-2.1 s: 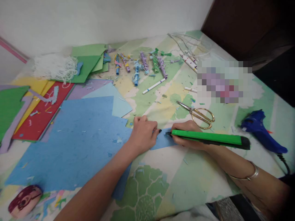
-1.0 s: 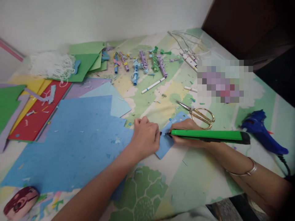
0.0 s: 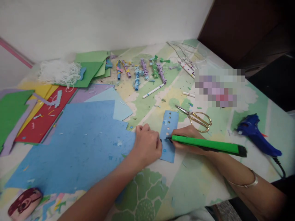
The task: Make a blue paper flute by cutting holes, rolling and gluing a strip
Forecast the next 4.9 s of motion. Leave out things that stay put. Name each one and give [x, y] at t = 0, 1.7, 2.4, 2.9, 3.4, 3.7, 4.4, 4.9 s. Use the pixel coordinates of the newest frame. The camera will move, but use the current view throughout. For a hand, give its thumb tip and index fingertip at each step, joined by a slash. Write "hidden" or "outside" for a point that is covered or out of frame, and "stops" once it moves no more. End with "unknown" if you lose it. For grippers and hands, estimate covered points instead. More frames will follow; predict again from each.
blue paper strip with holes: [169, 135] [167, 128] [193, 153] [211, 168] [206, 165] [207, 165] [195, 146] [194, 139]
green utility knife: [206, 144] [196, 135] hidden hidden [195, 131] stops
left hand: [158, 139]/[157, 144] [164, 141]/[159, 140] [159, 157]/[164, 161] [165, 160]/[176, 152] [162, 161]/[165, 160] [162, 166]/[168, 164] [162, 163]/[167, 158] [161, 153]/[167, 153]
right hand: [176, 140]/[178, 143] [195, 119]/[186, 111] [180, 143]/[169, 133] [190, 157]/[179, 157] [192, 148]/[183, 153] [190, 151]/[182, 153] unknown

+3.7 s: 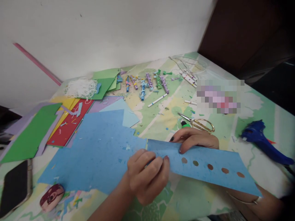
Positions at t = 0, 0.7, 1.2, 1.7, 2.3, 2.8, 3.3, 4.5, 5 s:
blue paper strip with holes: [201, 165] [191, 148] [190, 142] [168, 135] [168, 134] [168, 135] [172, 137] [165, 122] [165, 127]
left hand: [163, 165]/[169, 164] [164, 163]/[168, 159] [163, 155]/[168, 155] [168, 147]/[167, 147] [165, 145]/[163, 148] [162, 143]/[164, 147] [166, 145]/[166, 151] [157, 136]/[156, 133] unknown

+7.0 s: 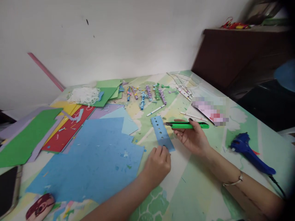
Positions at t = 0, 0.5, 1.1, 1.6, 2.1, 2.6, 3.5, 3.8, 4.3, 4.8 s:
green utility knife: [187, 125] [185, 130] [183, 130] [179, 130] [182, 130] [187, 131] [187, 133] [188, 134] stops
left hand: [167, 156]/[167, 152] [170, 163]/[171, 155] [172, 166]/[175, 158] [234, 174]/[238, 173] [227, 185]/[235, 175] [206, 188]/[216, 178] [170, 171]/[168, 151] [170, 171]/[168, 151] [173, 174]/[167, 151] [173, 175]/[168, 151]
right hand: [188, 121]/[178, 120] [184, 124]/[175, 127] [172, 136]/[172, 133] [168, 134]/[167, 137] [168, 134]/[167, 129] [168, 142]/[166, 138] [171, 144]/[167, 144] stops

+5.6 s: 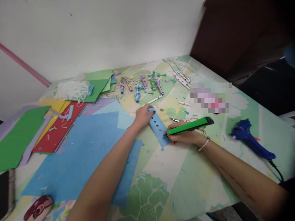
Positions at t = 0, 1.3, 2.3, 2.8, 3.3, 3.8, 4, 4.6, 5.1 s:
blue paper strip with holes: [159, 127] [156, 131] [155, 136] [155, 135] [153, 146] [153, 147] [153, 147] [159, 154] [159, 154]
left hand: [153, 111]/[153, 108] [161, 129]/[159, 114] [161, 134]/[154, 128] [159, 135]/[152, 132] [159, 137]/[150, 137] [162, 136]/[159, 129] [162, 136]/[159, 130] [163, 141]/[158, 141] [163, 144]/[164, 139]

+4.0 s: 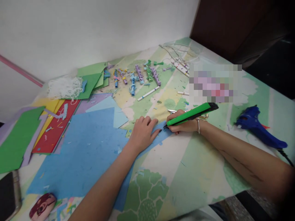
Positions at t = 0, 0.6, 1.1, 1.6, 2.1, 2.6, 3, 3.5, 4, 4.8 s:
blue paper strip with holes: [151, 142] [157, 149] [157, 149] [158, 148] [166, 150] [165, 150] [169, 151] [174, 151] [173, 151] [179, 149]
green utility knife: [191, 114] [191, 116] [193, 115] [193, 118] [192, 114] [193, 114] [192, 117] [194, 116] [195, 115] [197, 121]
left hand: [160, 130]/[157, 124] [161, 136]/[156, 136] [161, 139]/[162, 133] [159, 140]/[155, 136] [173, 152]/[169, 136] [172, 151]/[168, 136] [172, 160]/[171, 141] [175, 167]/[170, 136] [175, 166]/[169, 136] [177, 156]/[167, 134]

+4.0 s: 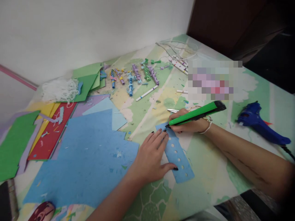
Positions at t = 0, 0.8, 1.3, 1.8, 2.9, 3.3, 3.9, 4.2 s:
blue paper strip with holes: [175, 152] [180, 150] [180, 150] [179, 149] [186, 143] [185, 140] [183, 137] [184, 137]
green utility knife: [196, 114] [198, 120] [200, 126] [201, 126] [194, 121] [196, 120] [200, 122] [199, 124]
left hand: [177, 168]/[170, 136] [178, 158]/[168, 135] [178, 157]/[168, 135] [177, 157]/[168, 135] [164, 139]/[157, 135] [163, 139]/[164, 135] [163, 139]/[165, 130] [165, 139]/[166, 127]

